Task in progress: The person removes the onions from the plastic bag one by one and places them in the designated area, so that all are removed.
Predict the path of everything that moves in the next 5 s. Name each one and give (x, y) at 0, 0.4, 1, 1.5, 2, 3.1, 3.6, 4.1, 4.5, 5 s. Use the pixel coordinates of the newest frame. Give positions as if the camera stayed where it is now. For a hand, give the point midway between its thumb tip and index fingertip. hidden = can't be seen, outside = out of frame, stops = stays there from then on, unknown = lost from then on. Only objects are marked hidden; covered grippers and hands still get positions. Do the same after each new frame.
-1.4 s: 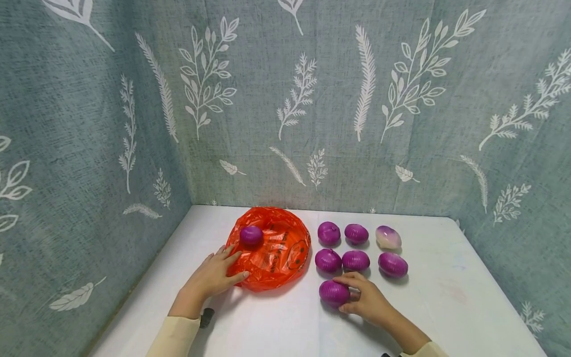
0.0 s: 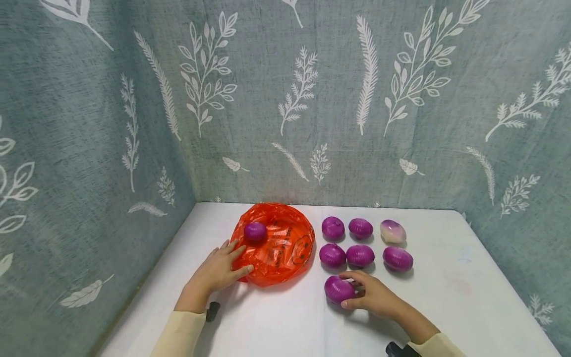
purple onion: (255, 232) (255, 232) (255, 232) (255, 232) (255, 232) (253, 233) (253, 232) (257, 232) (265, 236) (279, 236)
right hand: (332, 286) (332, 279) (314, 258) (300, 246) (285, 240) (251, 223) (246, 228) (251, 227) (258, 230) (270, 229)

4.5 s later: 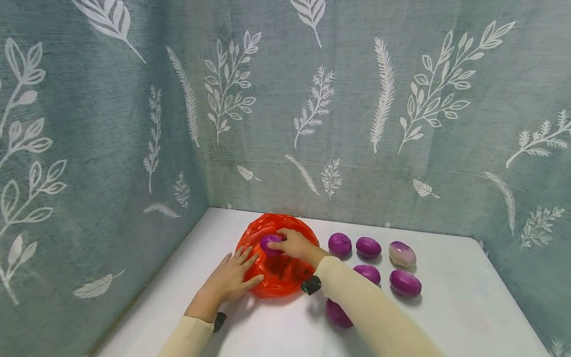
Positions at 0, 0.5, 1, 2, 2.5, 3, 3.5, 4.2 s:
purple onion: (272, 245) (286, 245) (298, 248) (337, 266) (354, 271) (366, 286) (375, 301) (378, 313)
right hand: (266, 238) (278, 239) (290, 241) (330, 259) (347, 263) (359, 278) (368, 292) (370, 304)

